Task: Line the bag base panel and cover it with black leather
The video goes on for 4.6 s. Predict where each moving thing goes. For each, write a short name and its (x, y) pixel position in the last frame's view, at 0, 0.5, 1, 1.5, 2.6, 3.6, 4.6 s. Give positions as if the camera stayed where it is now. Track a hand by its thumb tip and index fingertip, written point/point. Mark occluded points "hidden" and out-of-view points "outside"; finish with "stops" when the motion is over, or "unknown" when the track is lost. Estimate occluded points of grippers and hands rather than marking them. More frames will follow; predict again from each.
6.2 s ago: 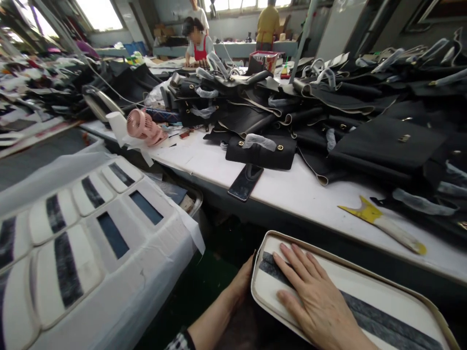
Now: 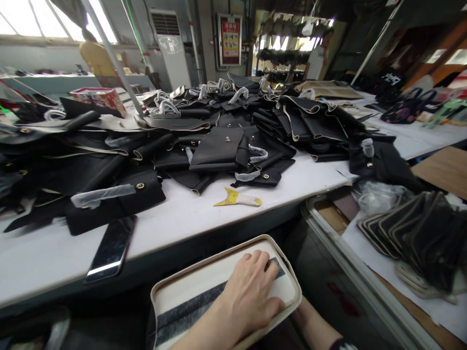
white base panel with dark stripe: (223, 297) (223, 296) (222, 296) (220, 295) (214, 295) (209, 295) (221, 292)
black leather bag body: (286, 272) (289, 274) (288, 269) (285, 264) (279, 262) (272, 259) (280, 262)
left hand: (288, 306)/(276, 277) (288, 307)/(285, 280) (287, 308)/(281, 276) (289, 307)/(282, 271) (286, 308)/(282, 275) (276, 300)/(280, 276) (291, 303)/(282, 267)

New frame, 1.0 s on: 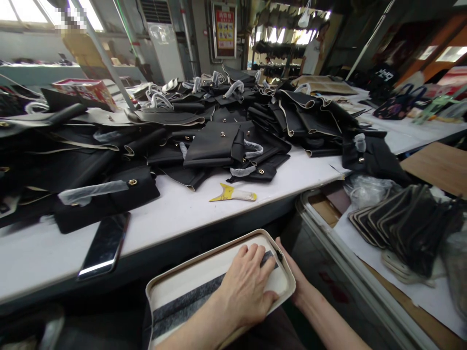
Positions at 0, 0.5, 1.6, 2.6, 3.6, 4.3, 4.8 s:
white base panel with dark stripe: (217, 289) (215, 288) (210, 288) (204, 288) (216, 285) (218, 287) (221, 289)
black leather bag body: (282, 261) (279, 257) (273, 254) (266, 252) (274, 254) (211, 245) (207, 249)
left hand: (280, 297)/(274, 268) (282, 296)/(276, 263) (279, 297)/(275, 266) (269, 291)/(274, 268) (284, 292)/(276, 259) (276, 287)/(266, 260) (279, 295)/(269, 263)

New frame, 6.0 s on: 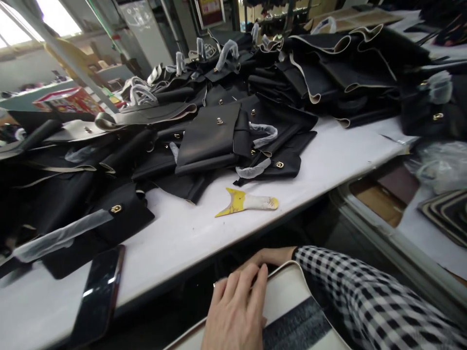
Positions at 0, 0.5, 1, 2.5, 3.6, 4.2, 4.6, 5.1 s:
white base panel with dark stripe: (281, 321) (288, 324) outside outside outside outside outside (307, 330)
black leather bag body: (208, 297) (215, 289) (211, 299) outside outside (204, 325) (214, 304) outside
left hand: (251, 306)/(266, 266) (249, 311)/(274, 277) (279, 337)/(276, 283) (191, 300)/(199, 300) (180, 306)/(184, 311) outside/(175, 349) outside unknown

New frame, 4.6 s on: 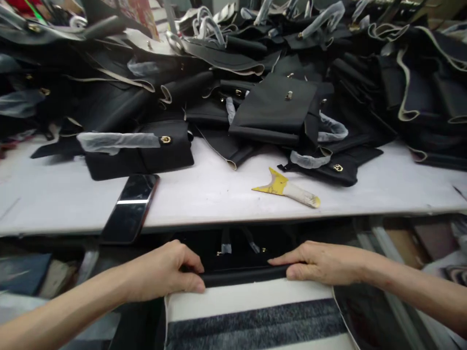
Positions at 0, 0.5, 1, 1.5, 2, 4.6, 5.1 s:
white base panel with dark stripe: (255, 324) (325, 323) outside outside outside (253, 342) outside
black leather bag body: (244, 264) (283, 339) outside outside outside outside outside
right hand: (291, 272)/(272, 262) (279, 299)/(286, 288) outside outside outside outside outside

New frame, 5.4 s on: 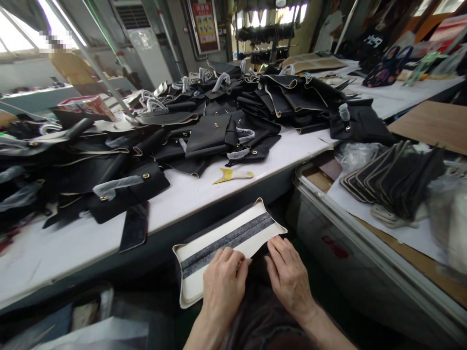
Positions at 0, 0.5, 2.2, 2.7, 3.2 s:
white base panel with dark stripe: (228, 243) (226, 245) (219, 250) (221, 246) (218, 246)
black leather bag body: (257, 267) (250, 267) (237, 272) (237, 265) (239, 264)
right hand: (269, 259)/(267, 243) (254, 268)/(252, 251) (210, 312)/(196, 295) (211, 309)/(194, 293) (220, 300)/(204, 286)

